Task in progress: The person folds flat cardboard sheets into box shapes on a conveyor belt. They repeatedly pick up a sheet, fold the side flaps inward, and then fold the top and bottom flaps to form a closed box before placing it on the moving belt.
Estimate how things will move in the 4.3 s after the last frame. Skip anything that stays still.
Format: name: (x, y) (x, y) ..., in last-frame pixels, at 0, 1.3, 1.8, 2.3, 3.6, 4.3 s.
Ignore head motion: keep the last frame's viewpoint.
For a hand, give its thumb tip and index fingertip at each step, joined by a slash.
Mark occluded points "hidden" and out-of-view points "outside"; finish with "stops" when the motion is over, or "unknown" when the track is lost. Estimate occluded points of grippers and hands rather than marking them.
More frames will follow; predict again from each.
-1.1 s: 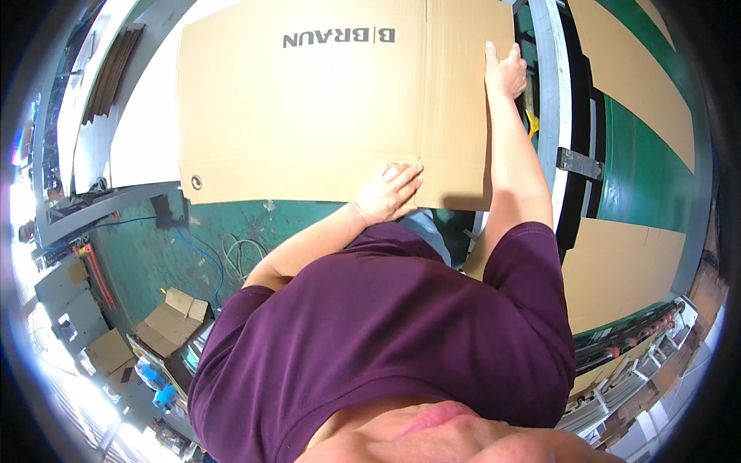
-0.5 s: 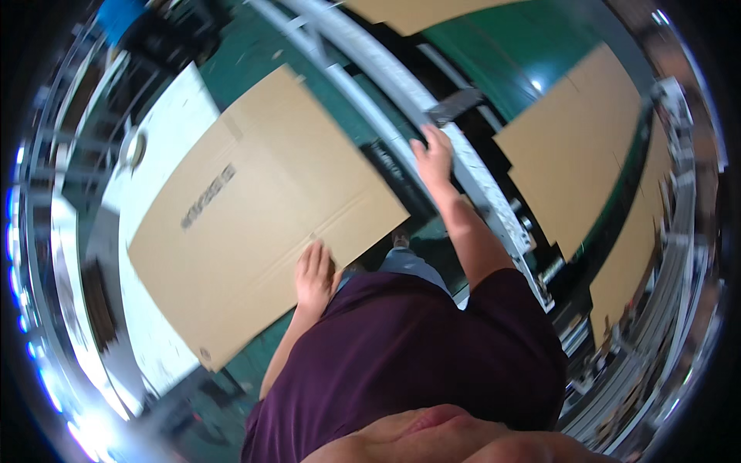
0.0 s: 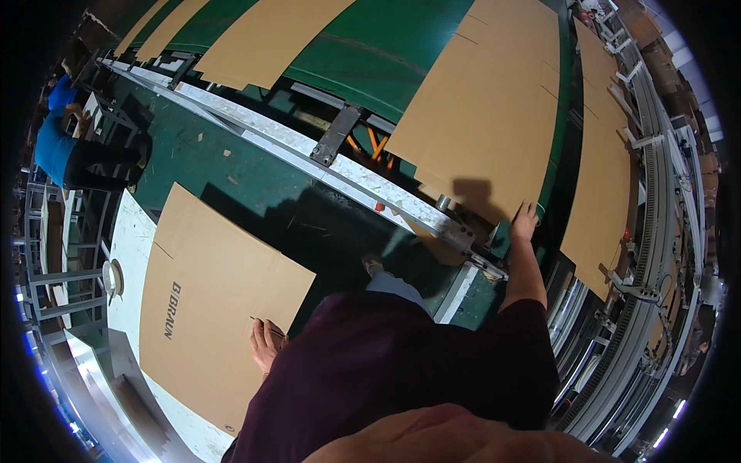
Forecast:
brown B|BRAUN cardboard box blank: (214, 307) (212, 298) (211, 304) (189, 380) hidden hidden
brown B|BRAUN cardboard box blank: (489, 110) (357, 33) (299, 22) (218, 243) (230, 301) (217, 310)
left hand: (284, 336)/(265, 320) (291, 342)/(273, 323) (298, 342)/(277, 323) (298, 327)/(278, 310) (297, 326)/(281, 314) (295, 317)/(281, 310)
right hand: (520, 218)/(525, 201) (375, 81)/(386, 92) (293, 56)/(301, 52) (257, 281)/(247, 263) (316, 151)/(319, 128) (243, 272)/(244, 265)

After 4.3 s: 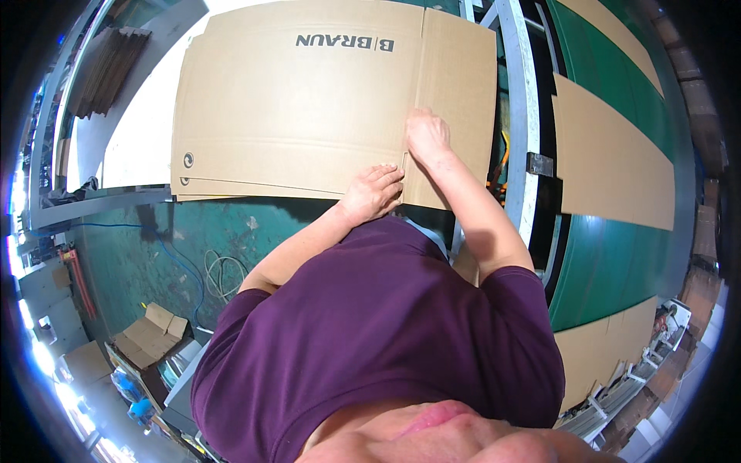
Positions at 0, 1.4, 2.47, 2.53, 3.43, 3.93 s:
brown B|BRAUN cardboard box blank: (333, 102) (342, 115) (310, 125) (310, 124) (346, 98) (336, 86)
left hand: (397, 200)/(402, 184) (179, 97)/(175, 120) (377, 200)/(383, 167) (378, 198)/(384, 167) (364, 190)/(369, 164) (334, 205)/(341, 173)
right hand: (413, 124)/(417, 121) (466, 99)/(486, 95) (443, 80)/(465, 76) (443, 82)/(467, 78) (466, 117)/(472, 114) (559, 150)/(563, 136)

